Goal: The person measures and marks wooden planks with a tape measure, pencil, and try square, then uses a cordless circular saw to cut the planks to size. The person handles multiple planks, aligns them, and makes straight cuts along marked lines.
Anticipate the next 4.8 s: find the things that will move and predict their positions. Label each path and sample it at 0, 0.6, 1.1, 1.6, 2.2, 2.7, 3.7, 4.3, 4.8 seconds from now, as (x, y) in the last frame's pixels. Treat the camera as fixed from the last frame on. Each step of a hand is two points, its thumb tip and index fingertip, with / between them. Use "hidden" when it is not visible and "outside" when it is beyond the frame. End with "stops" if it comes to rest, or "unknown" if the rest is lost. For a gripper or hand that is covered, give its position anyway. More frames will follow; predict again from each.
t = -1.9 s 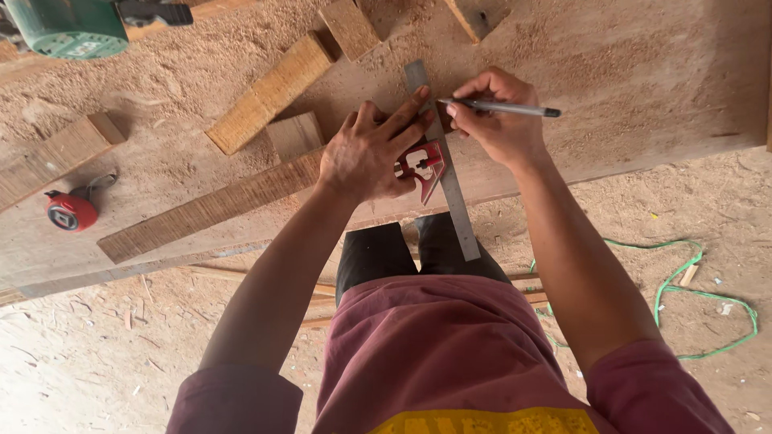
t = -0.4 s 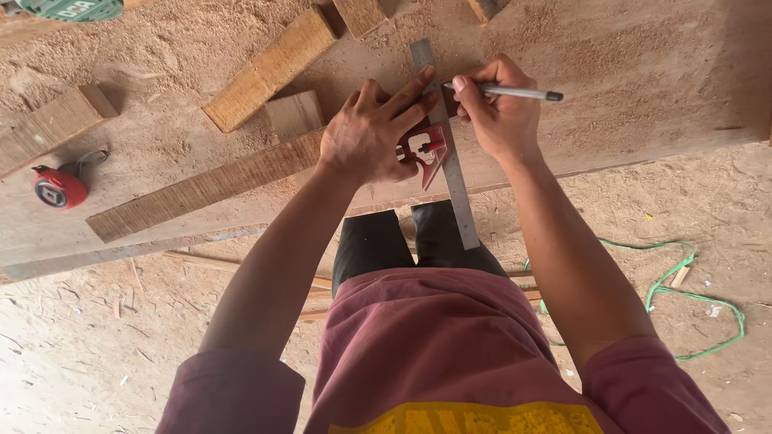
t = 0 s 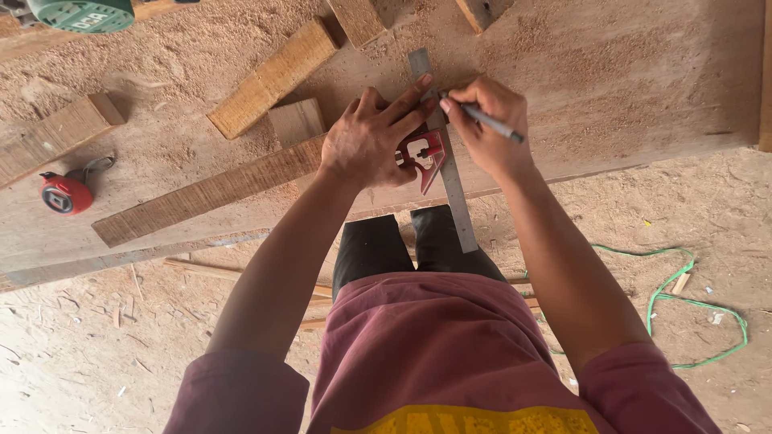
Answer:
grey pen: (485, 118) (493, 214) (691, 89) hidden hidden (302, 103) (446, 52) (504, 66) outside
red combination square: (438, 153) (452, 133) outside (681, 2) stops
long saw-marked wooden plank: (265, 172) (284, 171) (294, 168) (200, 239) (101, 294) (133, 236) (197, 191) (183, 194) (205, 184)
short yellowish wood block: (273, 78) (273, 78) (273, 78) (273, 78) (231, 101) (8, 71) stops
left hand: (407, 172)/(432, 104) (421, 195)/(427, 97) (401, 159)/(386, 108) (294, 245)/(273, 211) (174, 318)/(156, 284) (224, 240)/(214, 212) (219, 228)/(166, 170) (191, 147)/(181, 144) (180, 133)/(177, 134)
right hand: (446, 94)/(459, 107) (478, 187)/(488, 183) (683, 60)/(700, 54) (390, 83)/(400, 89) (220, 136)/(209, 122) (237, 72)/(293, 44) (446, 30)/outside (484, 32)/(523, 22) outside

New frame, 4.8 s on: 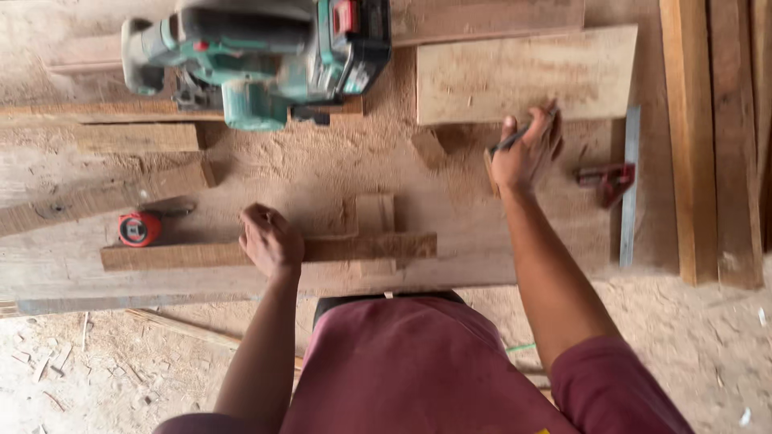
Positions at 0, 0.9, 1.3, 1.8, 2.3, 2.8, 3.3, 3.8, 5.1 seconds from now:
grey pen: (516, 135) (527, 125) (528, 125) (529, 125) (525, 126) (525, 124) (522, 125) (523, 123) (464, 250)
long saw-marked wooden plank: (268, 252) (268, 252) (268, 252) (268, 252) (268, 252) (268, 252) (268, 252) (268, 252) (301, 247)
left hand: (271, 211)/(267, 211) (282, 212)/(280, 210) (283, 208)/(280, 212) (285, 206)/(282, 211) (281, 208)/(280, 216) (282, 211)/(282, 217) (277, 217)/(278, 222) (280, 213)/(278, 219) (420, 247)/(421, 222)
right hand: (510, 119)/(535, 108) (512, 123)/(538, 101) (518, 125)/(540, 99) (518, 123)/(542, 97) (516, 122)/(540, 98) (513, 122)/(542, 94) (515, 121)/(539, 98) (516, 118)/(540, 96) (457, 231)/(465, 215)

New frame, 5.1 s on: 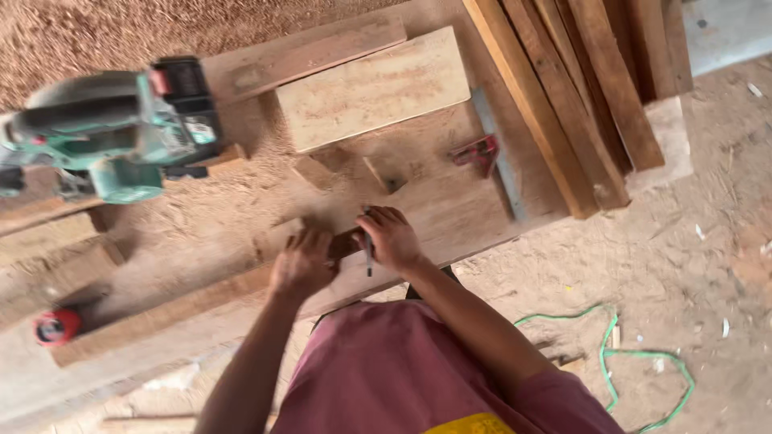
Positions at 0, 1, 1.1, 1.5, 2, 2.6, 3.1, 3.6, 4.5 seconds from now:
grey pen: (368, 251) (402, 173) (394, 180) (380, 202) (609, 188) (612, 209) (592, 218) (597, 224) (586, 211)
long saw-marked wooden plank: (217, 295) (275, 266) stops
small brown wood offcut: (314, 172) (340, 157) (339, 167) (330, 202) (321, 200) stops
small wedge-shaped wood offcut: (382, 174) (391, 161) (385, 167) (362, 187) (355, 190) stops
yellowish wooden plank: (528, 106) (528, 106) (528, 106) (528, 106) (528, 106) (534, 91) (525, 100) (502, 116) (515, 89)
dark brown wooden plank: (563, 102) (563, 102) (563, 102) (563, 102) (563, 102) (563, 84) (542, 95) (527, 99) (536, 97)
left hand: (334, 261)/(328, 239) (350, 163)/(315, 121) (350, 172)/(318, 136) (333, 204)/(300, 187) (374, 209)/(370, 213) outside outside outside (575, 189)/(543, 139)
right hand: (357, 236)/(358, 219) (388, 175)/(392, 149) (375, 181)/(380, 163) (363, 202)/(367, 176) (617, 174)/(621, 176) (613, 201)/(595, 209) (589, 211)/(571, 220) (600, 216)/(570, 224) (576, 208)/(590, 194)

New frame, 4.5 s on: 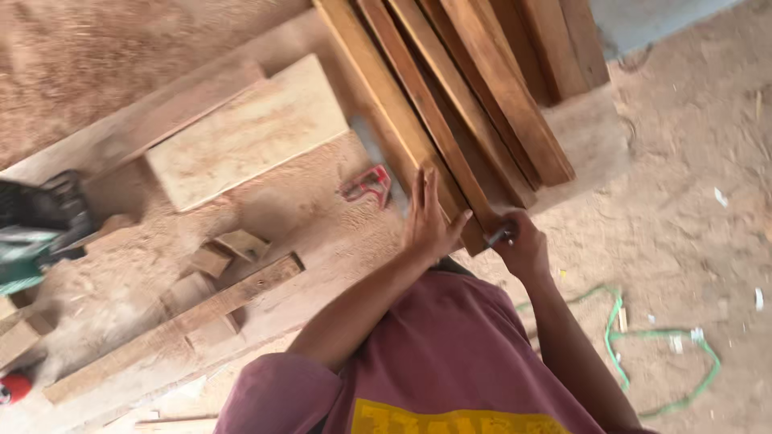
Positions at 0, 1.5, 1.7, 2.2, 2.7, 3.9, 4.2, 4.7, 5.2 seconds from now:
grey pen: (497, 235) (497, 223) (530, 226) (535, 254) (535, 241) (506, 197) (497, 184) (501, 173) (527, 171)
yellowish wooden plank: (392, 115) (405, 137) (406, 137) (397, 120) (391, 110) (393, 103) (393, 105) (388, 111) (391, 114)
dark brown wooden plank: (428, 115) (441, 130) (442, 130) (435, 116) (434, 105) (433, 94) (434, 96) (430, 103) (432, 102)
orange-brown wooden plank: (458, 96) (458, 96) (458, 96) (458, 96) (458, 96) (458, 96) (445, 63) (443, 56) (452, 63)
left hand: (475, 216)/(433, 166) (449, 179)/(411, 134) (448, 182)/(420, 139) (453, 184)/(455, 148) (452, 189)/(460, 149) (440, 170)/(478, 150) (458, 165)/(487, 140) (440, 206)/(454, 138) (444, 188)/(454, 137)
right hand: (485, 233)/(502, 215) (482, 217)/(493, 200) (490, 203)/(505, 195) (511, 233)/(500, 233) (504, 229)/(493, 231) (513, 223)/(522, 232) (482, 170)/(497, 164) (501, 157)/(501, 142) (508, 153)/(524, 147)

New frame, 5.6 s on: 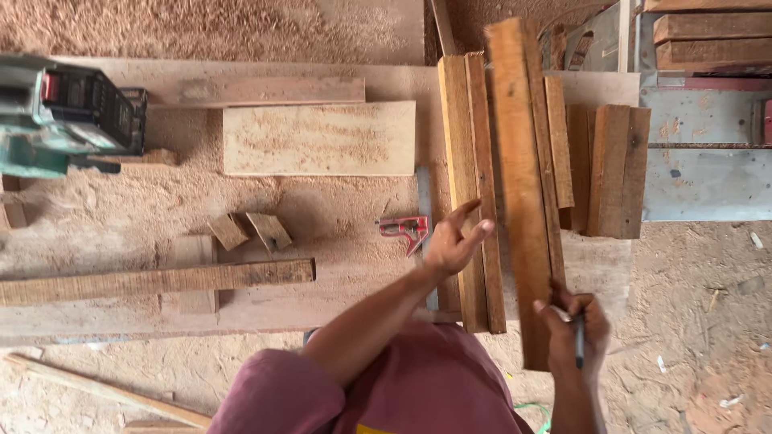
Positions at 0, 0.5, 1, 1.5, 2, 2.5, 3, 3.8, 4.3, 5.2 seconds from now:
grey pen: (579, 340) (509, 271) (526, 281) (473, 275) (512, 330) (427, 305) (410, 263) (384, 200) (380, 193) (490, 245)
yellowish wooden plank: (461, 190) (461, 190) (457, 182) (453, 174) (455, 207) (294, 257) (269, 207) (226, 202) (223, 200) (231, 201)
dark brown wooden plank: (485, 190) (486, 193) (502, 188) (506, 187) (506, 187) (506, 187) (506, 187) (506, 187) (506, 187) (498, 186)
orange-brown wooden plank: (521, 193) (465, 200) (468, 194) (476, 184) (485, 206) (316, 237) (278, 195) (231, 191) (223, 188) (225, 193)
left hand: (491, 225)/(479, 200) (477, 229)/(460, 234) (473, 214)/(446, 201) (494, 220)/(452, 200) (455, 118)/(405, 113) (198, 173)/(206, 170) (130, 178)/(130, 188) (82, 191)/(96, 206) (86, 190)/(97, 221) (131, 235)/(78, 232)
right hand: (540, 303)/(568, 313) (489, 263)/(509, 261) (504, 256)/(529, 253) (461, 268)/(488, 255) (475, 308)/(504, 294) (414, 291)/(422, 274) (335, 193)/(342, 197) (376, 193)/(394, 199) (377, 184)/(391, 195) (485, 230)/(512, 224)

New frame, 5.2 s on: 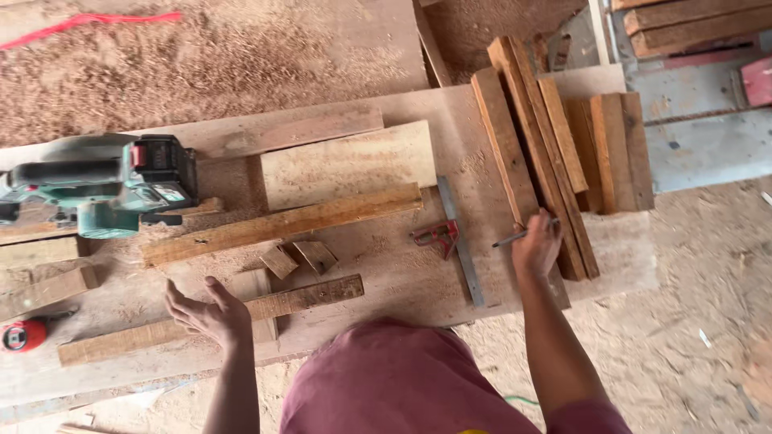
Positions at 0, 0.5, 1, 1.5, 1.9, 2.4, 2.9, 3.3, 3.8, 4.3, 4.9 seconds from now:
grey pen: (521, 235) (530, 288) (350, 264) (416, 202) (430, 199) (421, 203) (419, 197) (420, 203) (421, 206) (419, 206) (424, 201)
dark brown wooden plank: (516, 181) (462, 202) (311, 239) (279, 231) (287, 230) stops
left hand: (204, 273)/(156, 279) (234, 248)/(222, 216) (145, 266)/(132, 263) (137, 248)/(141, 254) (152, 246)/(163, 261) (151, 241)/(158, 267) (155, 235)/(162, 268) (151, 240)/(162, 266) (148, 240)/(157, 267) (148, 242)/(160, 263) (145, 234)/(159, 262)
right hand: (513, 222)/(538, 212) (513, 268)/(532, 256) (335, 249)/(323, 224) (409, 182)/(430, 177) (422, 189)/(429, 189) (423, 200)/(436, 202) (419, 186)/(430, 189) (419, 193)/(431, 201) (422, 194)/(433, 203) (417, 188)/(429, 201) (421, 185)/(430, 195)

